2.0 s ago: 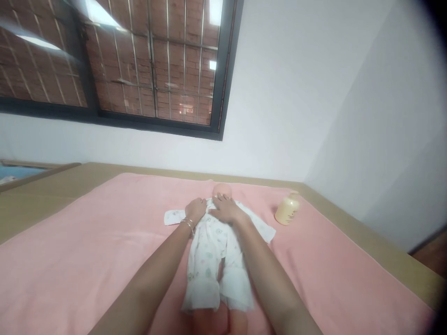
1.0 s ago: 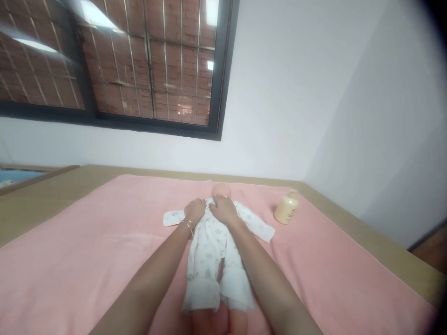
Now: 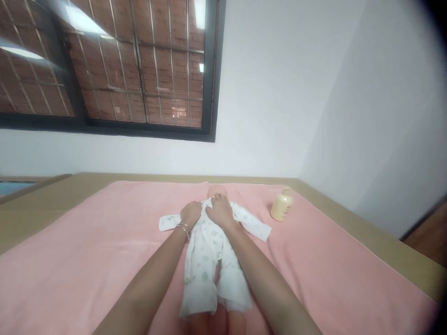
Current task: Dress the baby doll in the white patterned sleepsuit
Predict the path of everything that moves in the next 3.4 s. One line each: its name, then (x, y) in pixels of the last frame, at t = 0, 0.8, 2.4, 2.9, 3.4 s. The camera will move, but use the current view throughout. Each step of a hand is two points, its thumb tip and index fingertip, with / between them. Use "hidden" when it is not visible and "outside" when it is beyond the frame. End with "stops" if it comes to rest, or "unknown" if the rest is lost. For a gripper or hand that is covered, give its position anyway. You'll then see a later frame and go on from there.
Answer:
baby doll in white patterned sleepsuit: (213, 243) (255, 233) (216, 255) stops
right hand: (208, 206)/(212, 199) (245, 226)/(237, 221) (248, 170)/(244, 165) (224, 170)/(209, 162) (212, 185)/(184, 181)

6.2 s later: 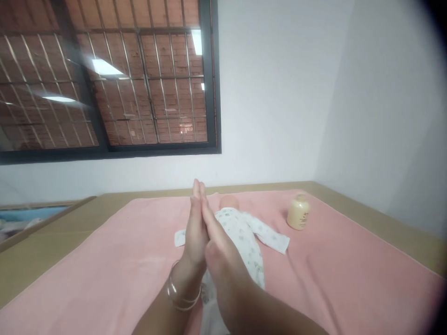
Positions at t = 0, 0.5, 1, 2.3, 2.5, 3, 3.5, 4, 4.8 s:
baby doll in white patterned sleepsuit: (241, 246) (241, 246) (241, 246) (241, 246) (241, 246) (225, 256) stops
left hand: (194, 203)/(198, 181) (206, 221)/(202, 188) unknown
right hand: (207, 234)/(206, 196) (212, 225)/(208, 195) unknown

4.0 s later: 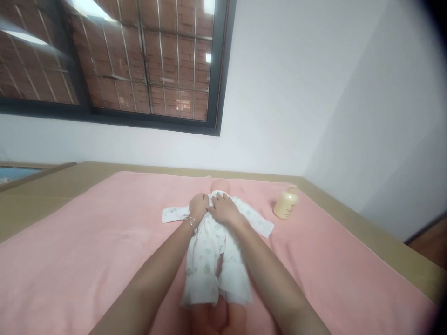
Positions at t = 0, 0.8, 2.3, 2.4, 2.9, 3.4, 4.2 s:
left hand: (205, 197)/(207, 202) (206, 197)/(207, 201) (205, 196)/(207, 202) (205, 196)/(207, 202) (206, 194)/(209, 195) (215, 192)/(211, 196) (218, 191)/(214, 197)
right hand: (208, 205)/(210, 198) (210, 198)/(208, 195) (211, 198)/(209, 196) (212, 197)/(210, 196) (223, 194)/(226, 197) unknown

